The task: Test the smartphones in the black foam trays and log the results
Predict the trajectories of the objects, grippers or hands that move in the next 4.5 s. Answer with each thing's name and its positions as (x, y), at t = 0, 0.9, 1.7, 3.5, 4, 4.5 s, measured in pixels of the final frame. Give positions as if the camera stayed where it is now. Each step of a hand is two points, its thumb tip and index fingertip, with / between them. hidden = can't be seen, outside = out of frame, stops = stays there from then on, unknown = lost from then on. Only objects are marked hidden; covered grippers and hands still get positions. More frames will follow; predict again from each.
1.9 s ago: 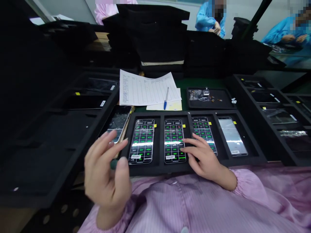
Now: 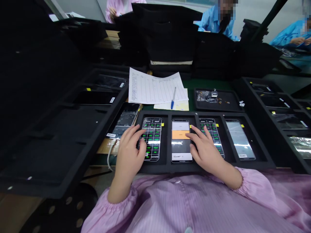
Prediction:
smartphone with yellow sticker: (240, 140) (240, 140) (240, 140) outside (256, 136) (256, 136)
left hand: (143, 138)/(146, 131) (153, 136)/(158, 129) (146, 131)/(147, 124) unknown
right hand: (193, 145)/(185, 138) (195, 153)/(188, 143) (225, 137)/(216, 130) (298, 120)/outside (214, 121)/(213, 120) (204, 126)/(205, 122)

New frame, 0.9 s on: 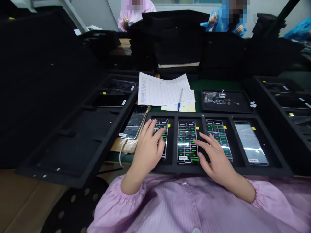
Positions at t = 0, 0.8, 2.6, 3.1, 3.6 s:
smartphone with yellow sticker: (251, 143) (251, 143) outside (266, 139) (266, 139)
left hand: (159, 137)/(164, 130) (152, 132)/(153, 125) unknown
right hand: (201, 154)/(193, 144) (233, 140)/(223, 132) outside (221, 123)/(220, 121) (210, 127)/(212, 124)

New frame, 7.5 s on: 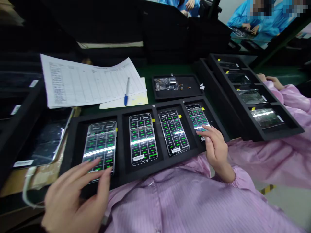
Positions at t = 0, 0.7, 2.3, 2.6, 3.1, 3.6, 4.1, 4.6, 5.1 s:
smartphone with yellow sticker: (100, 150) (100, 150) (96, 155) (67, 148) (116, 145) (110, 144) (104, 144) (79, 163) (74, 160)
small metal USB dongle: hidden hidden (174, 89) (165, 153) (147, 165) (145, 162) hidden hidden hidden
left hand: (110, 172)/(103, 174) (97, 183)/(101, 160) (90, 151)/(81, 137) (66, 149)/(57, 140) (114, 142)/(112, 142) (110, 143)/(109, 135) (111, 142)/(113, 135) (80, 153)/(77, 144) (142, 118)/(140, 120)
right hand: (205, 140)/(195, 134) (185, 152)/(173, 145) (173, 89)/(173, 91) (159, 158)/(156, 153) (148, 166)/(143, 159) (144, 167)/(152, 165) (136, 169)/(146, 162) (184, 86)/(185, 85) (175, 117)/(173, 114)

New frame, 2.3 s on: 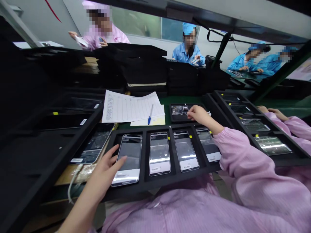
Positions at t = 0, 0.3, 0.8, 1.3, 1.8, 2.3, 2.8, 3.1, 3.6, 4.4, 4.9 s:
smartphone with yellow sticker: (128, 159) (122, 147) (150, 149) (149, 147) (148, 146) (123, 161) (126, 155) stops
smartphone with yellow sticker: (159, 153) (159, 153) (159, 153) (159, 153) (159, 153) (159, 153) (159, 153) (161, 155) (158, 140) (157, 138) (160, 154)
small metal USB dongle: (188, 114) (184, 159) (170, 168) (168, 165) hidden hidden hidden hidden hidden hidden hidden
small metal USB dongle: hidden hidden hidden hidden hidden hidden (190, 136) (184, 156) (175, 164) (179, 160) hidden
left hand: (129, 154)/(120, 144) (122, 149)/(116, 142) (147, 148)/(146, 148) (147, 147)/(145, 143) (150, 146)/(148, 143) (123, 154)/(119, 148) (163, 134)/(161, 136) (161, 129)/(158, 136) (156, 139)/(154, 135) (159, 138)/(153, 133) (163, 146)/(156, 136)
right hand: (187, 114)/(188, 115) (180, 162)/(177, 159) (171, 168)/(166, 164) (169, 167)/(172, 170) (162, 169)/(167, 168) (195, 112)/(196, 111) (192, 133)/(190, 132) (185, 154)/(186, 156) (177, 165)/(180, 168) (176, 162)/(180, 166) (191, 117)/(191, 118)

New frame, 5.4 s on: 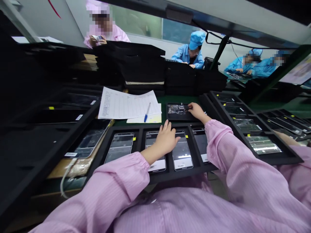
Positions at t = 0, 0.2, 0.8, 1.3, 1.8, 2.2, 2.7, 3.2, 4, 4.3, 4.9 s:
smartphone with yellow sticker: (182, 150) (182, 150) (178, 135) (173, 126) (173, 124) (172, 124) (175, 128) (180, 143) (182, 149) stops
smartphone with yellow sticker: (202, 144) (202, 144) (202, 144) (202, 144) (202, 144) (202, 144) (202, 144) (202, 144) (202, 144) (202, 144) (203, 120)
small metal USB dongle: hidden hidden hidden (181, 150) (185, 147) (186, 144) hidden hidden hidden hidden hidden
small metal USB dongle: hidden hidden hidden hidden hidden hidden hidden hidden hidden (208, 125) (220, 145)
left hand: (179, 137)/(178, 133) (179, 134)/(179, 136) (180, 137)/(178, 132) (172, 127)/(170, 124) (175, 126)/(170, 123) (175, 126)/(170, 124) (175, 127)/(172, 125) (182, 143)/(177, 134) (202, 133)/(201, 130) (205, 128)/(204, 126) (205, 123)/(202, 122)
right hand: (186, 109)/(187, 106) (183, 109)/(184, 107) (196, 129)/(196, 130) (182, 150)/(183, 154) (183, 146)/(186, 153) (185, 145)/(185, 146) (183, 143)/(183, 144) (186, 110)/(185, 109) (207, 117)/(207, 117) (211, 125)/(211, 120) (222, 146)/(223, 151)

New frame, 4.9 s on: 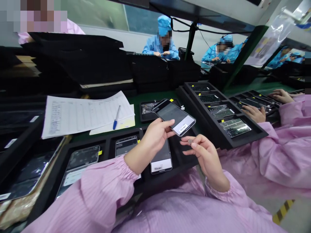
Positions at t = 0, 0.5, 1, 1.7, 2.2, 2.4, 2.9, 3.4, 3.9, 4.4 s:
smartphone with yellow sticker: (174, 117) (174, 114) (180, 130) (185, 138) stops
left hand: (175, 121)/(172, 119) (180, 121)/(174, 115) (182, 133)/(178, 126) outside (68, 186)/(47, 166) (54, 193)/(10, 178) (53, 190)/(25, 171) (59, 185)/(34, 170) (60, 185)/(37, 170) (61, 184)/(40, 169)
right hand: (192, 142)/(195, 147) (189, 140)/(192, 145) (184, 161)/(192, 170) (190, 147)/(187, 145) (170, 151)/(171, 144) (162, 154)/(163, 147) (169, 143)/(171, 136) (168, 144)/(171, 138) (168, 144)/(169, 139) (168, 145)/(169, 139)

